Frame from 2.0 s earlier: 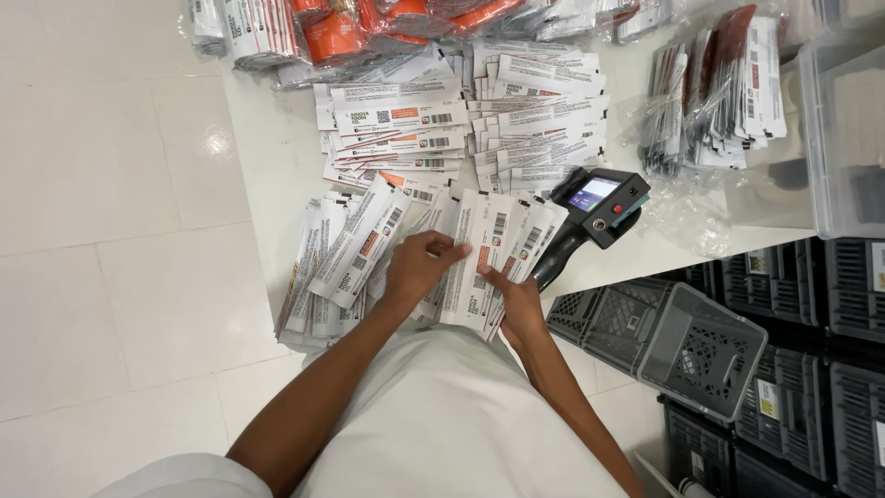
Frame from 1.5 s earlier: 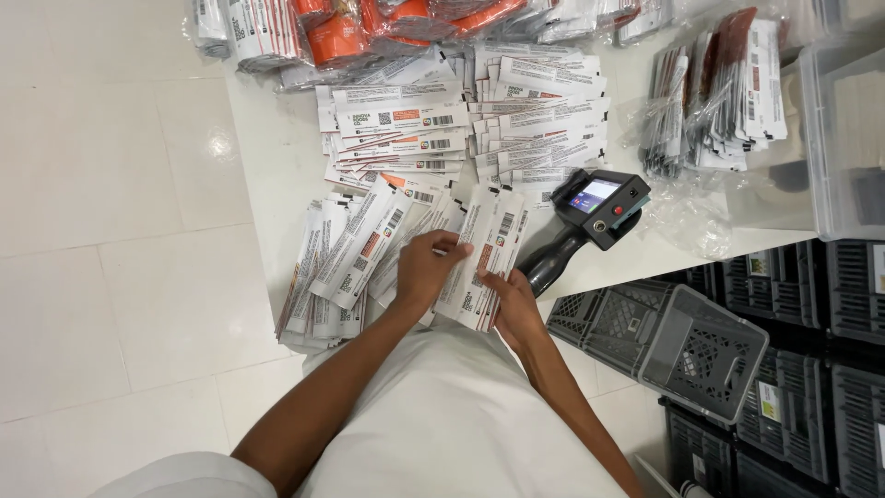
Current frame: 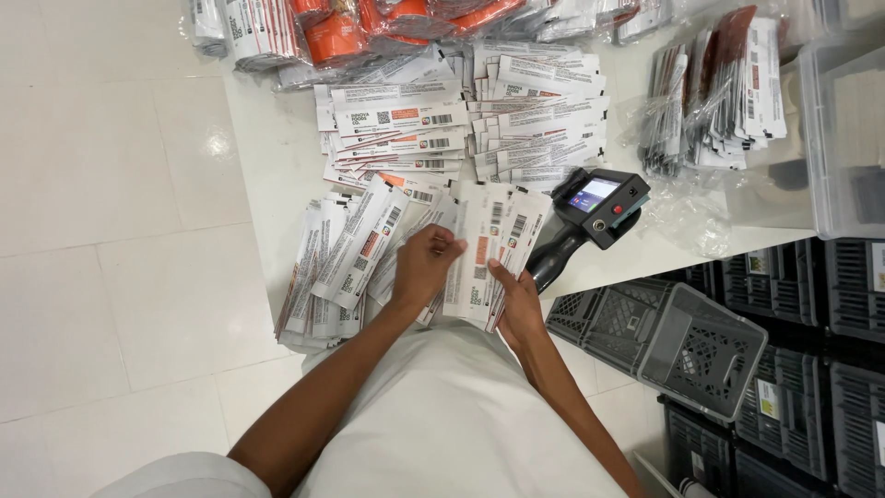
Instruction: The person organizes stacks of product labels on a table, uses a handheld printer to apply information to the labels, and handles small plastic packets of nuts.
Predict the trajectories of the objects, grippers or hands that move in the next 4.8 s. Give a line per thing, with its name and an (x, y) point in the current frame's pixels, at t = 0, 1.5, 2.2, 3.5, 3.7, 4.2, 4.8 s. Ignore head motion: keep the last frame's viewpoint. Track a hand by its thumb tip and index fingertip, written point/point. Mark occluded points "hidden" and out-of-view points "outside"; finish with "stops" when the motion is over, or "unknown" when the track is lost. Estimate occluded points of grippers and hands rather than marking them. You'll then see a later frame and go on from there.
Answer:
left hand: (465, 244)/(456, 243) (475, 248)/(470, 240) (475, 251)/(463, 242) (438, 242)/(428, 226) (478, 252)/(471, 243) (438, 240)/(430, 217) (484, 238)/(473, 238)
right hand: (488, 257)/(485, 251) (486, 255)/(486, 251) (491, 254)/(489, 250) (506, 255)/(498, 256) (497, 254)/(489, 257) (504, 255)/(495, 253) (494, 257)/(488, 255)

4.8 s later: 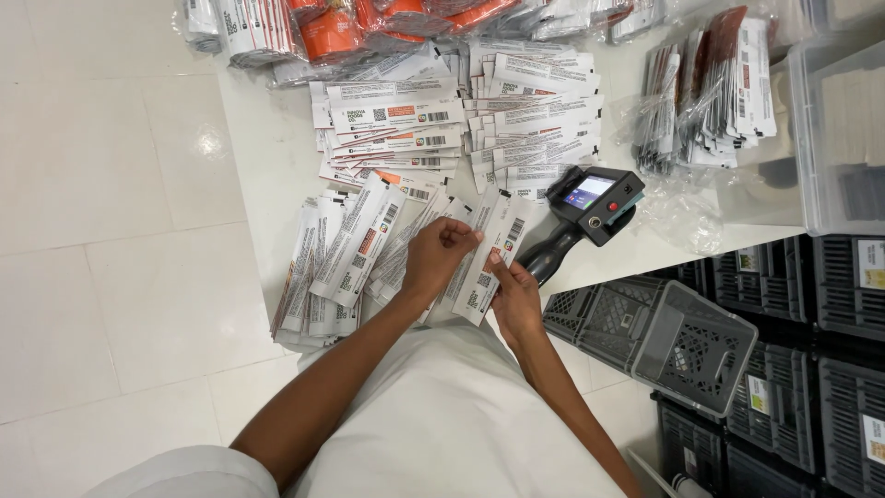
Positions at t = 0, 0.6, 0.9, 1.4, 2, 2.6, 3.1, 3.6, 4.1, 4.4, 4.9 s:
small stack of white printed pouches: (488, 255) (493, 255) (490, 254) (489, 256) (490, 258) (477, 264) (450, 242) (455, 252) hidden hidden hidden
fanned pile of white printed pouches: (336, 257) (336, 257) (336, 257) (336, 257) (336, 257) (336, 257) (336, 257) (336, 257) (345, 258) (357, 249) (357, 249)
stack of white printed pouches: (390, 125) (390, 125) (390, 125) (390, 125) (390, 125) (390, 125) (390, 125) (390, 125) (390, 125) (397, 124) (407, 136)
left hand: (481, 236)/(470, 236) (478, 248)/(465, 243) (465, 249)/(457, 244) (472, 245)/(465, 245) (473, 247)/(463, 242) (444, 243)/(415, 217) (437, 256)/(422, 243) (450, 282)/(434, 273) (366, 232)/(315, 184) (437, 126)/(390, 69) (405, 172)/(412, 100)
right hand: (491, 255)/(484, 252) (491, 251)/(488, 252) (499, 251)/(493, 247) (496, 250)/(493, 246) (500, 252)/(496, 250) (480, 262)/(489, 250) (436, 286)/(443, 255) (461, 280)/(473, 262) (448, 242)/(457, 232) (435, 203)/(440, 208) (441, 171)/(446, 170)

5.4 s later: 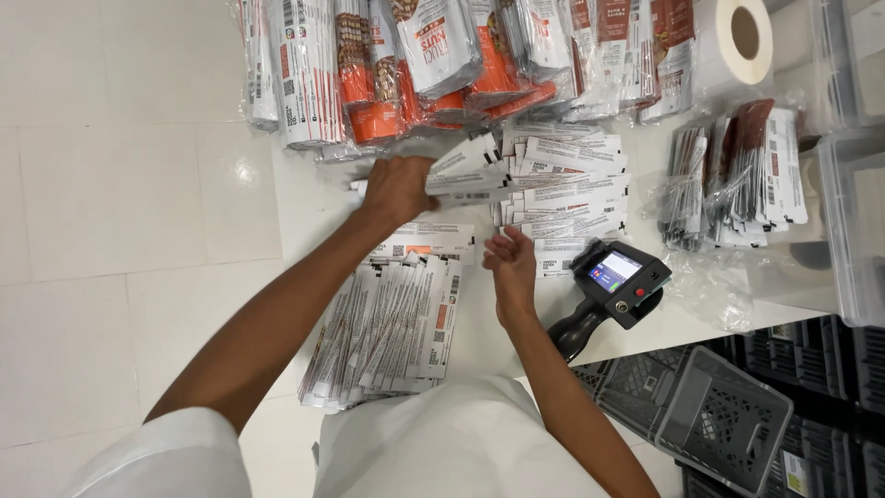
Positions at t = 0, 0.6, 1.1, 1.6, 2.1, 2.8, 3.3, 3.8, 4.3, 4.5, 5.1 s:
fanned pile of white printed pouches: (387, 326) (387, 326) (387, 326) (387, 326) (391, 321) (362, 212) (364, 224) stops
stack of white printed pouches: (442, 183) (444, 198) (474, 183) (496, 219) (478, 332) (493, 317) (507, 312) (506, 349) (509, 359) (505, 358) (500, 350)
left hand: (438, 204)/(439, 183) (420, 227)/(427, 203) (469, 222)/(474, 178) (506, 237)/(496, 178) (396, 316)/(328, 304) (377, 213)/(374, 175) (485, 340)/(504, 271) (529, 339)/(492, 284) (505, 327)/(489, 303) (497, 329)/(488, 318) (472, 315)/(466, 316)
right hand: (485, 262)/(508, 230) (450, 252)/(460, 236) (521, 193)/(512, 166) (481, 235)/(492, 206) (475, 328)/(475, 314) (488, 321)/(500, 299) (505, 323)/(514, 278) (509, 356)/(492, 339) (500, 357)/(491, 341) (488, 354)/(491, 331) (486, 349)/(496, 334)

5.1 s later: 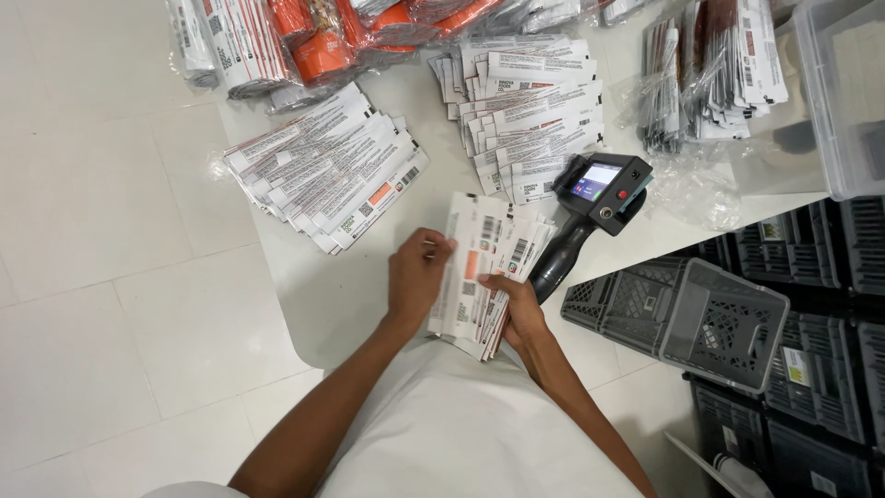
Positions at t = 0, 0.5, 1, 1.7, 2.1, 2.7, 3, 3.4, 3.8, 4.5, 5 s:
black handheld printer: (589, 212) (589, 212) (589, 212) (608, 251) (518, 286) (519, 291) (596, 279) (610, 260) (587, 244) (490, 201) (476, 182)
fanned pile of white printed pouches: (326, 167) (326, 167) (326, 167) (326, 167) (326, 167) (326, 167) (326, 167) (326, 167) (326, 167) (333, 167) (349, 176)
stack of white printed pouches: (487, 274) (489, 280) (477, 277) (471, 258) (450, 273) (452, 268) (469, 263) (468, 274) (433, 245) (369, 174) hidden
left hand: (453, 241)/(448, 246) (429, 231)/(416, 225) (489, 279)/(473, 262) (452, 302)/(440, 226) (449, 297)/(444, 239) (459, 292)/(442, 235) (467, 273)/(456, 232) (468, 282)/(466, 262) (434, 272)/(406, 243) (360, 195)/(349, 167) (361, 200)/(314, 150)
right hand: (473, 275)/(483, 262) (473, 277)/(484, 266) (483, 244)/(486, 253) (578, 272)/(579, 267) (505, 314)/(512, 326) (504, 319)/(512, 330) (573, 305)/(572, 299) (581, 284)/(580, 272) (559, 269)/(556, 259) (471, 225)/(473, 215) (458, 204)/(458, 205)

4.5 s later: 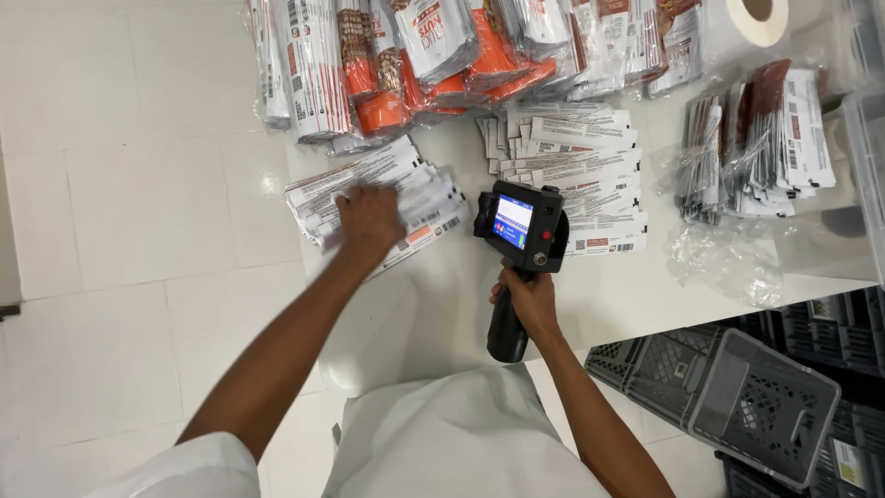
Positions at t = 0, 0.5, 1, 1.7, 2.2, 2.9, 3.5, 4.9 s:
black handheld printer: (519, 253) (507, 233) (513, 237) stops
fanned pile of white printed pouches: (376, 208) (389, 219) (404, 251) (452, 286) (463, 308) (489, 334) (610, 350) (804, 308)
clear plastic bag: hidden hidden hidden hidden hidden hidden (782, 291) (784, 216)
left hand: (397, 233)/(390, 207) (398, 239)/(361, 190) (416, 264)/(382, 232) (484, 325)/(465, 274) (462, 328)/(455, 275) (463, 352)/(465, 338) (656, 401)/(604, 326) (760, 260)/(724, 200)
right hand: (498, 275)/(501, 265) (487, 252)/(487, 253) (426, 268)/(450, 263) (459, 290)/(483, 254) (467, 341)/(483, 286) (476, 389)/(488, 304) (605, 354)/(611, 324) (849, 313)/(794, 255)

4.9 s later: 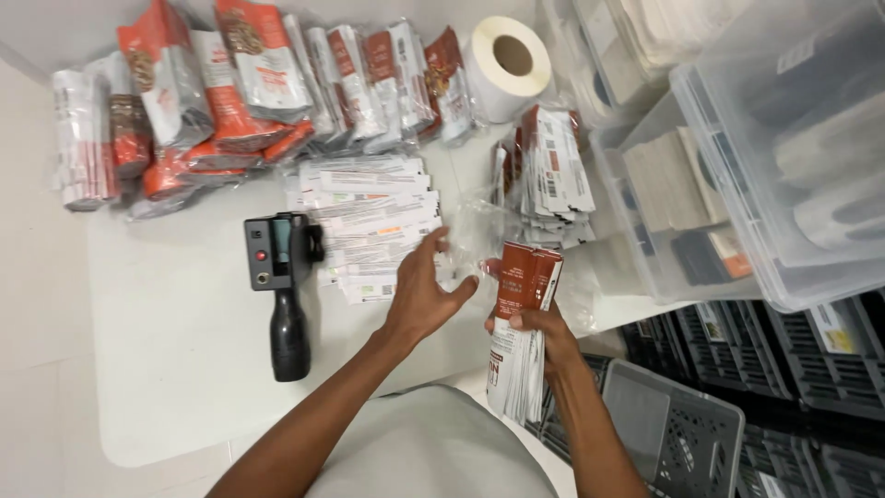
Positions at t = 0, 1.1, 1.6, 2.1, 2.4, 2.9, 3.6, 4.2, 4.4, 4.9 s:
fanned pile of white printed pouches: (523, 329) (414, 346) (427, 350) (446, 278) (455, 164) stops
large stack of white printed pouches: (371, 225) (371, 225) (371, 225) (371, 225) (377, 231) (384, 225) (381, 225) (434, 208) (457, 212) (440, 280)
clear plastic bag: (477, 242) (394, 287) (418, 285) (445, 265) (455, 158) stops
left hand: (475, 285)/(445, 232) (370, 274)/(381, 270) (416, 326)/(429, 315) (433, 315)/(425, 280) (402, 199)/(373, 164) (400, 206)/(363, 161) (386, 236)/(378, 214) (421, 217)/(434, 188) (438, 219)/(450, 182) (415, 293)/(422, 250)
right hand: (511, 328)/(488, 278) (386, 350)/(429, 273) (388, 349)/(432, 297) (425, 322)/(472, 305) (434, 243)/(472, 224) (397, 261)/(416, 271) (397, 230)/(401, 245) (417, 276)/(453, 261) (416, 259)/(448, 226) (436, 306)/(452, 265)

